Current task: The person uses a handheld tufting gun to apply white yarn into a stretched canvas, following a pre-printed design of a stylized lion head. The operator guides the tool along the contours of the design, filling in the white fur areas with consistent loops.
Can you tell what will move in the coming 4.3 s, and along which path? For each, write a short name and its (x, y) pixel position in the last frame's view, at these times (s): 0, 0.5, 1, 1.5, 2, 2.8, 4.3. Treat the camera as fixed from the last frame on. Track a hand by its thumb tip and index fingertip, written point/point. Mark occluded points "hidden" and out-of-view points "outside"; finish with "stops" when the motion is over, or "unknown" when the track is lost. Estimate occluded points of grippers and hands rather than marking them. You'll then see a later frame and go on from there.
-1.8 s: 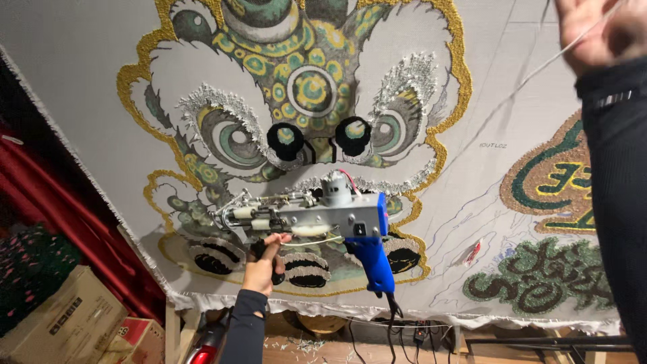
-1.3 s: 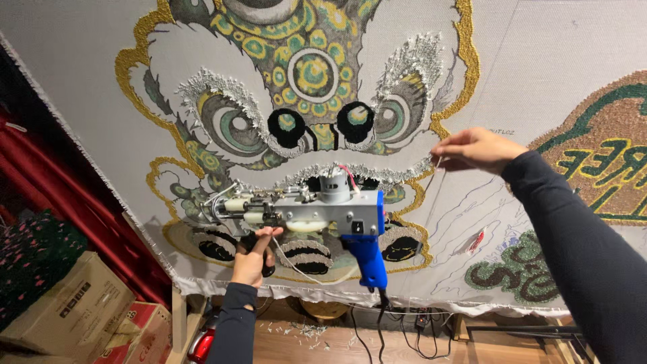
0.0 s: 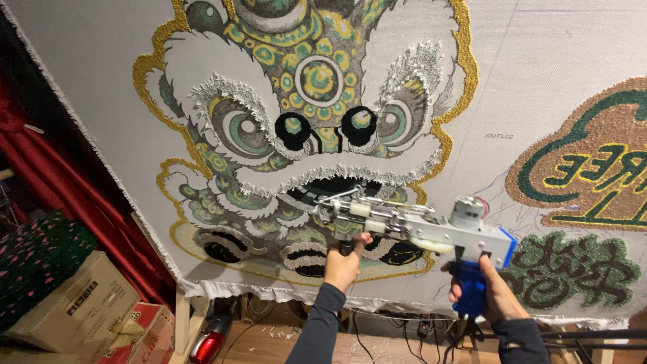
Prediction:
silver and blue tufting gun: (437, 236) (468, 269) (463, 269) (457, 266) (455, 263) (420, 233) (501, 288)
white yarn strand: (352, 306) (367, 323) (374, 317) (363, 327) (366, 324) (355, 312) (401, 315)
left hand: (363, 236)/(368, 237) (388, 256)/(392, 259) (382, 262)/(385, 260) (379, 267)/(381, 266) (380, 260)/(380, 262) (353, 242)/(355, 242) (430, 259)/(431, 263)
right hand: (484, 255)/(446, 268) (512, 294)/(475, 300) (523, 292)/(470, 300) (522, 288)/(469, 299) (517, 285)/(465, 296) (481, 256)/(445, 259) outside/(518, 334)

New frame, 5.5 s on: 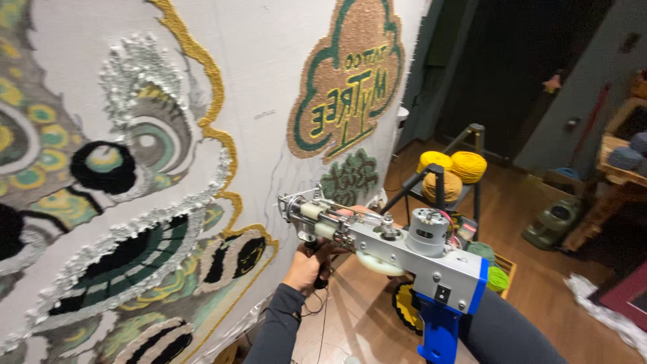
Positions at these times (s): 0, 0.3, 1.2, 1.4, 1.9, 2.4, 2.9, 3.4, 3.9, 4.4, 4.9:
silver and blue tufting gun: (394, 253) (381, 251) (324, 233) (348, 233) (398, 234) (391, 210) (391, 218) (390, 221) (385, 223) (329, 231) (331, 238)
white yarn strand: (325, 313) (309, 325) (409, 240) (410, 232) (420, 218) hidden hidden hidden hidden (433, 278) (428, 263)
left hand: (329, 247)/(334, 247) (321, 250)/(327, 252) (252, 243)/(255, 241) (277, 229)/(278, 228) (348, 208)/(344, 207) (341, 201)/(339, 198) (344, 205)/(341, 204) (343, 206)/(340, 206) (336, 210)/(335, 210) (288, 221)/(285, 223) (283, 234)/(280, 231)
right hand: (380, 287)/(368, 291) (370, 282)/(360, 286) (415, 213)/(406, 212) (418, 200)/(407, 208) (426, 213)/(416, 208) (424, 234)/(417, 216) (416, 241)/(410, 230) (415, 250)/(414, 232) (418, 249)/(410, 233) (451, 242)/(444, 240) (438, 235)/(432, 234)

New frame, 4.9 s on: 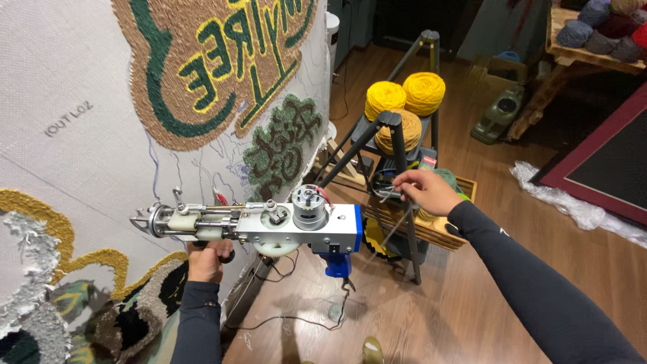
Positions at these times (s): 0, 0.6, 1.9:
silver and blue tufting gun: (280, 226) (299, 245) (388, 201)
white yarn strand: (397, 222) (355, 211) (334, 273)
left hand: (219, 244)/(212, 245) (232, 254)/(227, 254) (355, 190)/(344, 185)
right hand: (402, 186)/(396, 186) (368, 205)/(364, 206) (404, 219)/(391, 190)

